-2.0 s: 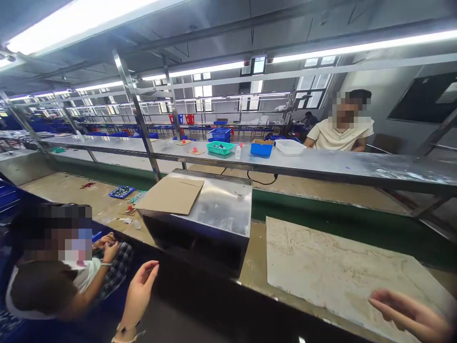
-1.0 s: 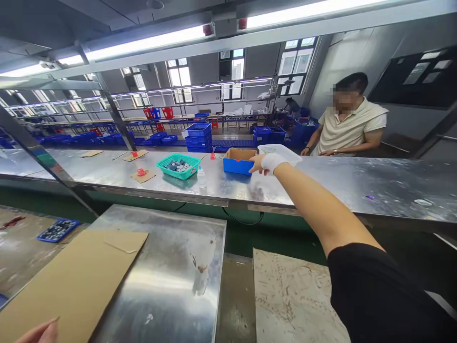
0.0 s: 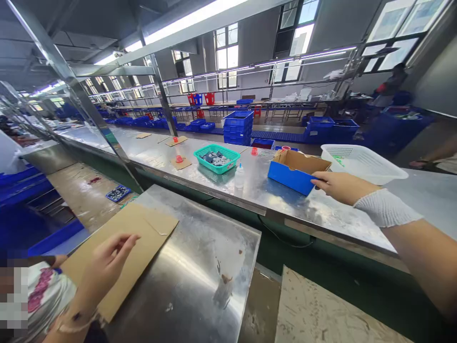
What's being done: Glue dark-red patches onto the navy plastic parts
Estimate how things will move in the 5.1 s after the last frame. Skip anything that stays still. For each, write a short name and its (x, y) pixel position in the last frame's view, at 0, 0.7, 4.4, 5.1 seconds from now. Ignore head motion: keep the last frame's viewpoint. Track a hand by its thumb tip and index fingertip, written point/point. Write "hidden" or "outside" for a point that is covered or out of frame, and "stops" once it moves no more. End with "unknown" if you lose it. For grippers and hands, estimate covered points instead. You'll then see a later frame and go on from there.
left hand: (138, 236)/(137, 242) (220, 166)/(220, 165) outside outside
right hand: (311, 180)/(310, 185) (385, 186)/(391, 179) outside outside/(146, 327)

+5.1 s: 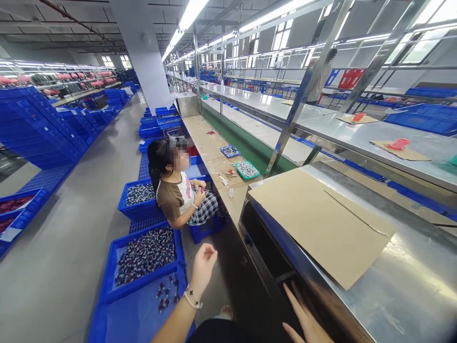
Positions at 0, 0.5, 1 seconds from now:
left hand: (219, 250)/(213, 253) (225, 250)/(219, 251) (260, 302)/(259, 289)
right hand: (288, 319)/(285, 288) (293, 334)/(276, 302) (279, 340)/(270, 318)

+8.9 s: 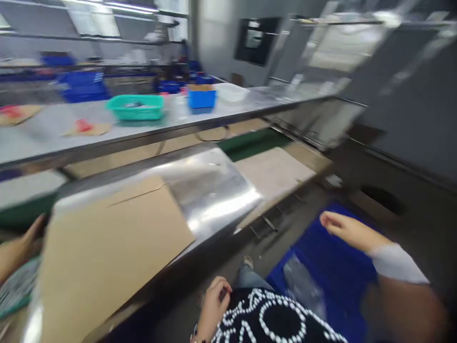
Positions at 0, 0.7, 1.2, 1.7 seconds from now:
left hand: (220, 253)/(217, 249) outside outside unknown
right hand: (328, 228)/(326, 229) outside unknown

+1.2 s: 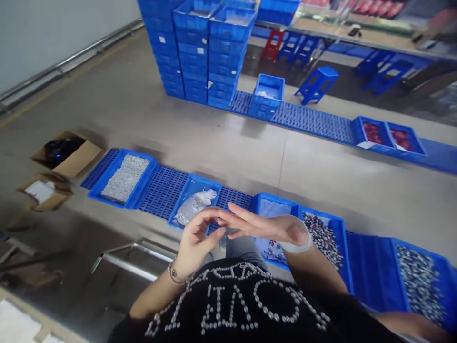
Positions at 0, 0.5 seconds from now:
left hand: (225, 227)/(222, 214) (260, 104)/(257, 108)
right hand: (293, 229)/(221, 201) (314, 114)/(286, 121)

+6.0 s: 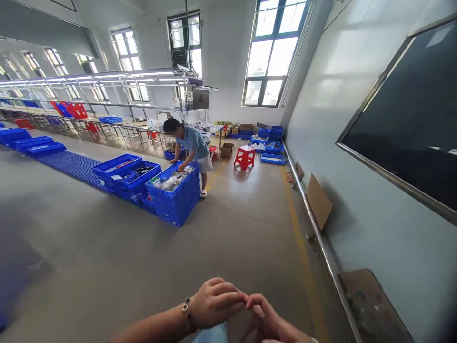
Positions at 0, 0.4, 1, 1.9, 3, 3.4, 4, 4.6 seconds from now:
left hand: (240, 308)/(248, 304) (258, 180)/(259, 183) (240, 133)/(241, 135) (225, 122)/(226, 122) (211, 130)/(209, 130) (211, 128)/(210, 128) (214, 129)/(213, 130) (214, 125)/(214, 126)
right hand: outside/(245, 313) (260, 179)/(258, 184) (244, 132)/(241, 136) (227, 119)/(226, 121) (209, 128)/(209, 129) (212, 127)/(213, 128) stops

